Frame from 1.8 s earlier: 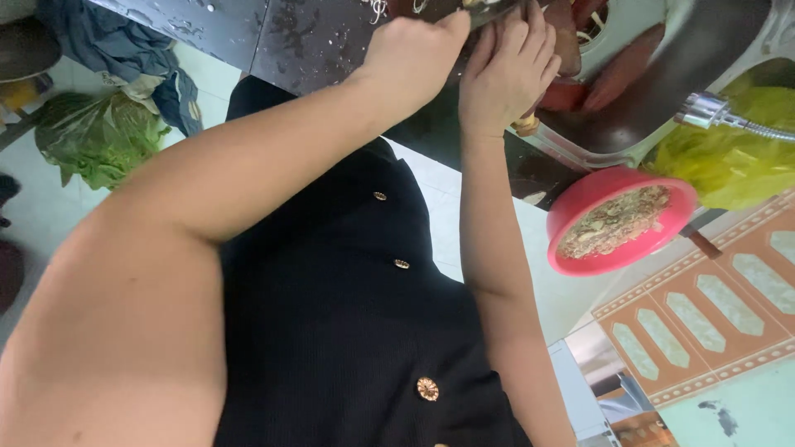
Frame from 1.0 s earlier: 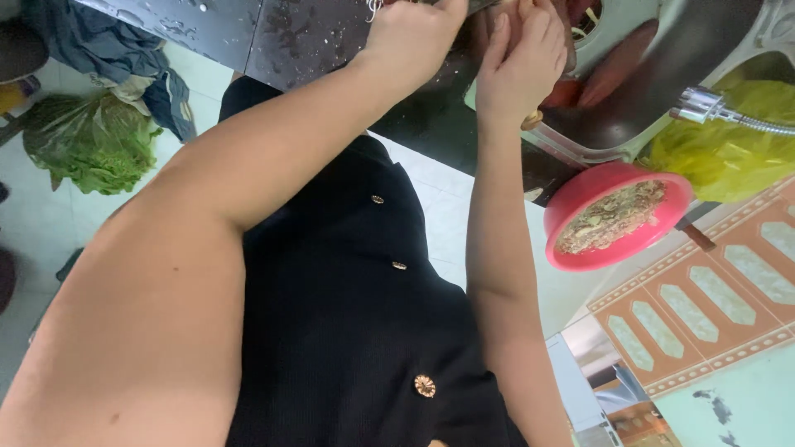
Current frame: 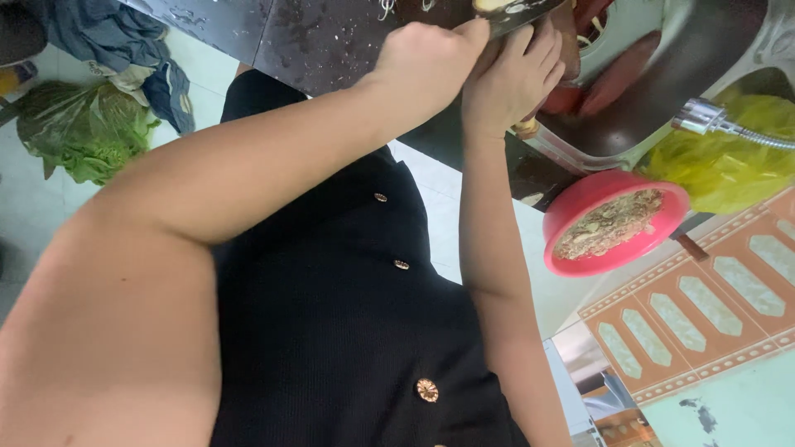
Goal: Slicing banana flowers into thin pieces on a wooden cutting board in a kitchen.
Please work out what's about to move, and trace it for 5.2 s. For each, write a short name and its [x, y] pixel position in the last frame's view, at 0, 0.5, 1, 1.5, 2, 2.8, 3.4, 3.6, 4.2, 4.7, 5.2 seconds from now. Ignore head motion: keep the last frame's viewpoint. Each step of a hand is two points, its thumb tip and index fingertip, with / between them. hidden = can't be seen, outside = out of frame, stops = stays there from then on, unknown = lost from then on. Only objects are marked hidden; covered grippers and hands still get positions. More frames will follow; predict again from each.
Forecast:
large dark kitchen knife: [507, 17] [503, 13] [485, 12] [465, 15] [473, 24] [486, 39] [497, 28] [505, 20] [462, 12] [495, 28] [511, 21]
purple banana flower with cut end: [519, 68] [517, 61] [513, 33] [505, 43] [502, 36] [515, 64] [516, 68] [516, 66] [504, 36] [512, 57] [514, 58]
left hand: [458, 54]/[460, 36] [459, 47]/[459, 29] [435, 50]/[438, 31] [416, 48]/[424, 31] [428, 29]/outside [420, 74]/[429, 51] [447, 59]/[451, 37] [464, 44]/[462, 24] [416, 43]/[421, 22] [434, 58]/[441, 44] [458, 46]/[462, 22]
right hand: [496, 30]/[523, 21] [501, 30]/[524, 15] [505, 25]/[530, 10] [526, 16]/[538, 6] [493, 33]/[521, 14] [491, 39]/[537, 19] [492, 41]/[533, 22] [495, 33]/[520, 26] [495, 27]/[519, 19] [493, 35]/[529, 24] [496, 31]/[527, 26]

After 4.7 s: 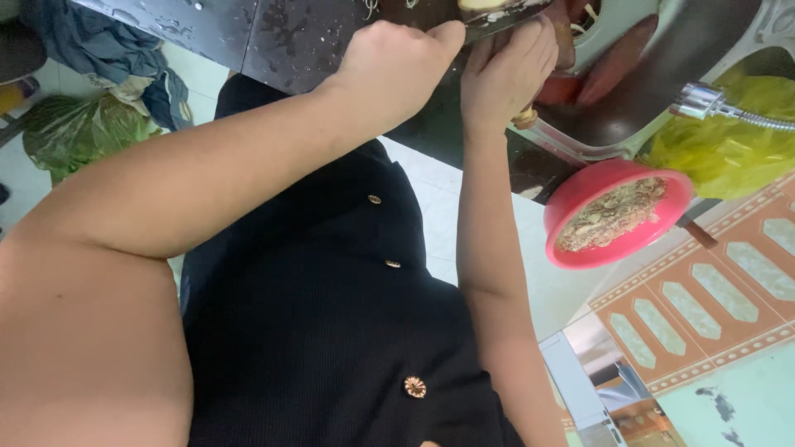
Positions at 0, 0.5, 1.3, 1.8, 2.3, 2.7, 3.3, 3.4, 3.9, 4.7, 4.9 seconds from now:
large dark kitchen knife: [487, 24] [503, 15] [493, 7] [469, 7] [467, 11] [481, 28] [489, 25] [497, 13] [479, 22] [488, 13] [470, 22]
purple banana flower with cut end: [507, 52] [509, 53] [507, 40] [502, 32] [507, 37] [506, 52] [506, 52] [510, 52] [510, 44] stops
left hand: [427, 57]/[432, 42] [451, 43]/[454, 19] [447, 33]/[451, 13] [419, 23]/[423, 1] [410, 47]/[426, 15] [414, 64]/[422, 44] [436, 59]/[440, 39] [448, 45]/[450, 26] [423, 57]/[431, 40] [439, 52]/[441, 31] [422, 58]/[423, 42]

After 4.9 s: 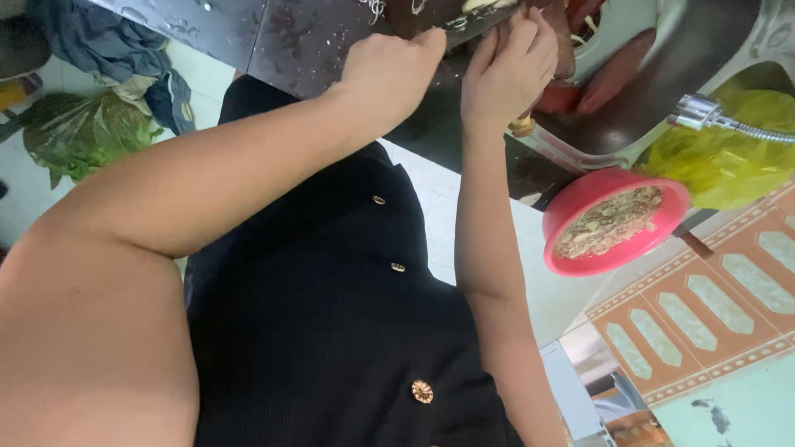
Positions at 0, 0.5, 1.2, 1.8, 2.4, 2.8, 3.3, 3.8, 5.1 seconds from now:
large dark kitchen knife: [467, 26] [458, 22] [468, 28] [479, 34] [494, 30] [491, 24] [493, 18] [453, 15] [477, 29]
purple banana flower with cut end: [506, 47] [501, 40] [491, 33] [511, 53] [510, 59] [512, 53] [508, 45] [497, 37] [512, 50]
left hand: [421, 61]/[422, 46] [416, 53]/[418, 37] [416, 38]/[422, 17] [411, 69]/[420, 48] [442, 61]/[443, 44] [441, 51]/[446, 28] [452, 33]/[459, 14] [409, 38]/[415, 16] [413, 67]/[421, 44]
right hand: [490, 30]/[519, 15] [492, 21]/[519, 16] [500, 26]/[522, 13] [499, 34]/[524, 24] [495, 37]/[536, 20] [498, 33]/[529, 19] [499, 26]/[519, 20] [498, 23]/[521, 24] [499, 33]/[531, 21]

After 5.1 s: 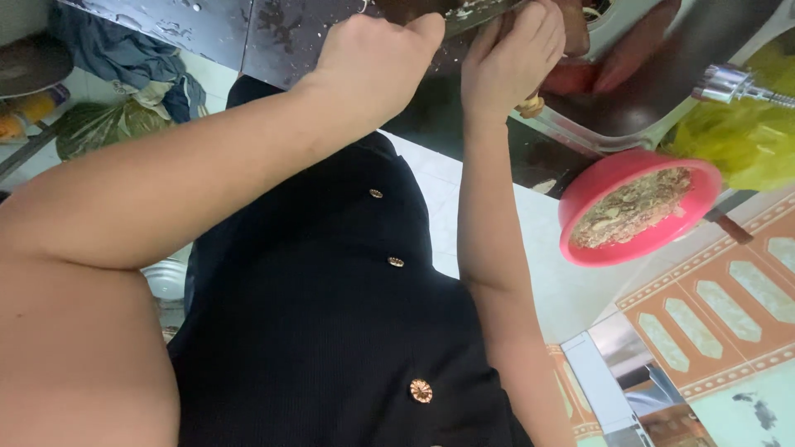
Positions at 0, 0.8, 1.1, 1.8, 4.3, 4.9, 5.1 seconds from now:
large dark kitchen knife: [467, 15] [495, 14] [490, 13] [469, 18] outside outside outside
purple banana flower with cut end: [509, 35] [512, 50] [511, 46] [518, 35] outside stops
left hand: [404, 59]/[410, 34] [433, 53]/[439, 28] [437, 45]/[440, 27] [412, 58]/[418, 39] outside outside outside

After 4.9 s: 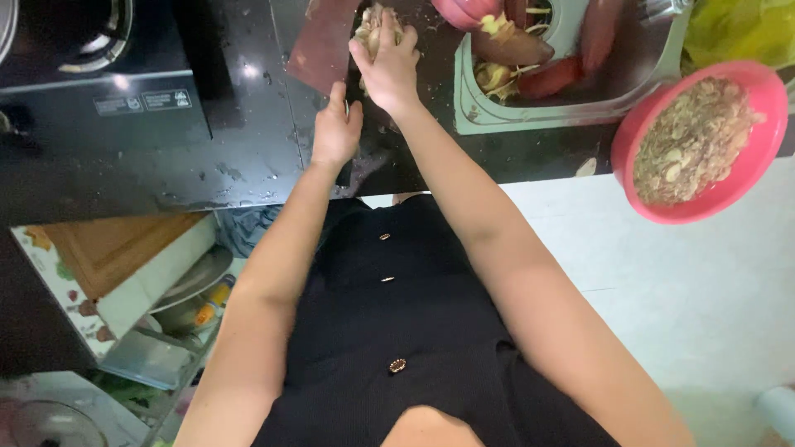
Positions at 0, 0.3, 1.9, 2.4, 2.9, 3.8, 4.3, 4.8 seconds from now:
large dark kitchen knife: [353, 82] [360, 80] [307, 110] [293, 104] [302, 89] [301, 92] [369, 81] [421, 74]
handful of banana flower slices: [375, 29] [380, 24] [622, 159] [731, 98] stops
left hand: [358, 103]/[347, 87] [365, 104]/[356, 86] [313, 132]/[303, 126] [298, 126]/[290, 118] [309, 113]/[300, 107] [310, 116]/[299, 107] [371, 114]/[361, 98] [404, 110]/[395, 91]
right hand: [352, 47]/[390, 9] [368, 28]/[396, 3] [589, 139]/[593, 142] unknown

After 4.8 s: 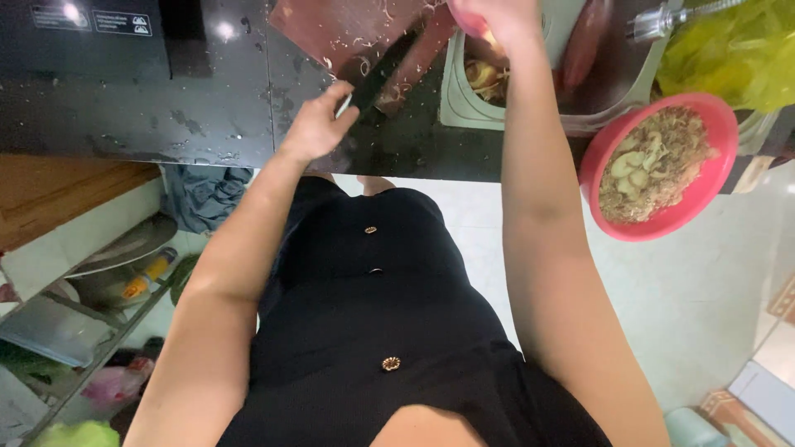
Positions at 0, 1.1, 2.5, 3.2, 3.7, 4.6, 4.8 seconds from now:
large dark kitchen knife: [376, 77] [406, 52] [423, 25] [411, 59] [424, 44] [418, 53] [417, 57]
purple banana flower with cut end: hidden [448, 41] [424, 32] [435, 41] [428, 40] stops
left hand: [353, 110]/[347, 88] [384, 93]/[385, 69] [409, 67]/[408, 55] [385, 116]/[383, 98] [405, 89]/[405, 75] [390, 109]/[390, 94] [387, 115]/[388, 99]

